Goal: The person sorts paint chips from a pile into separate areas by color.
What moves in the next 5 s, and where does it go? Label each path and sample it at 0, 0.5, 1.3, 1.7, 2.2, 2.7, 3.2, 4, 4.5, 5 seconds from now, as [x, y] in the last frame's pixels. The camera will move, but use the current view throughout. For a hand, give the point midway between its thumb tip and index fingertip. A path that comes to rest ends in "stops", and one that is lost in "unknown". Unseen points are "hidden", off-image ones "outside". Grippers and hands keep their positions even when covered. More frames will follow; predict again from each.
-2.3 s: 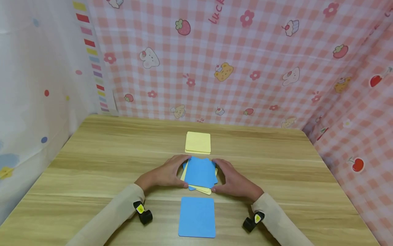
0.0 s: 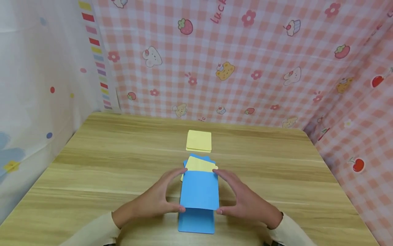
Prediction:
blue paint chip: [200, 190] [199, 203] [198, 208] [198, 211] stops
left hand: [186, 185] [186, 196] [187, 203] [186, 204] [186, 202] [185, 188] [188, 175] [188, 167] stops
right hand: [212, 187] [211, 197] [208, 203] [208, 205] [210, 203] [215, 190] [214, 177] [211, 172] [208, 173] [207, 173]

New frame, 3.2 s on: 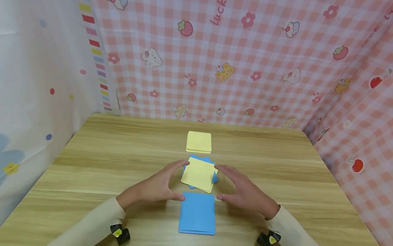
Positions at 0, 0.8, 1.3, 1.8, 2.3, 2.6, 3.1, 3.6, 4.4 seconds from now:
yellow paint chip: [198, 174] [198, 174] [197, 173] [198, 174] [198, 173] [198, 171] [199, 161] [200, 147] [200, 140]
left hand: [188, 176] [188, 168] [188, 167] [189, 168] [189, 167] [190, 166] [188, 157] [190, 144] [190, 138]
right hand: [214, 178] [211, 173] [208, 174] [207, 174] [207, 174] [208, 172] [209, 161] [210, 146] [209, 139]

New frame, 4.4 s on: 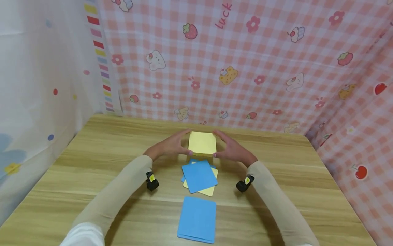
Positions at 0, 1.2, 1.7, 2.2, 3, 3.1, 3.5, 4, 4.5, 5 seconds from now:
blue paint chip: [200, 176] [200, 176] [200, 176] [200, 176] [200, 176] [200, 176] [200, 176] [200, 177] [198, 173] [198, 166]
left hand: [192, 140] [194, 141] [192, 141] [189, 133] [188, 154] [188, 160] [190, 172] [191, 175] [188, 168] [188, 159]
right hand: [211, 142] [209, 142] [209, 143] [211, 140] [211, 160] [211, 163] [209, 169] [207, 170] [206, 168] [209, 164]

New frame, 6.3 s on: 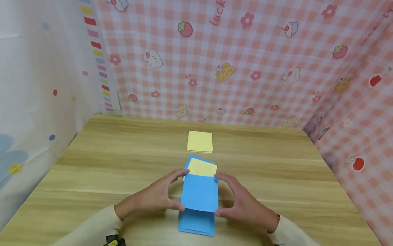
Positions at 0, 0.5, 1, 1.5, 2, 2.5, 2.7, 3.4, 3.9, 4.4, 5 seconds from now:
blue paint chip: [200, 193] [198, 207] [198, 213] stops
left hand: [187, 185] [186, 198] [185, 205] [184, 203] [184, 185] [187, 167] [187, 164] [189, 168] [190, 168] [190, 167] [190, 159]
right hand: [212, 190] [210, 204] [208, 210] [208, 207] [213, 189] [217, 171] [215, 170] [209, 175] [209, 174] [209, 173] [211, 164]

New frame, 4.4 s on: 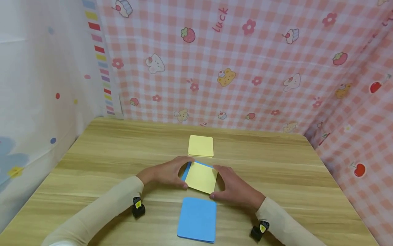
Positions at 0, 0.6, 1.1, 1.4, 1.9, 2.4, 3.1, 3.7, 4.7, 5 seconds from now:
yellow paint chip: [201, 178] [202, 169] [201, 166] [201, 164] [200, 156] [201, 152] [202, 147] [201, 143] stops
left hand: [191, 171] [191, 163] [190, 160] [189, 159] [189, 153] [190, 148] [192, 144] stops
right hand: [210, 177] [212, 169] [212, 165] [212, 162] [211, 155] [211, 150] [211, 146] [210, 142] stops

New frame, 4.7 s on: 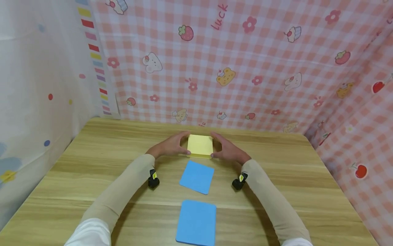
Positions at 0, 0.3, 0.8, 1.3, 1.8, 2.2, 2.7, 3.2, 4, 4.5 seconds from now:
left hand: [191, 141] [191, 142] [191, 143] [189, 138] [190, 137] [191, 145] [189, 153] [188, 160] [187, 168] [187, 169]
right hand: [209, 142] [208, 143] [208, 144] [208, 142] [212, 140] [215, 146] [217, 154] [215, 165] [211, 175] [209, 177]

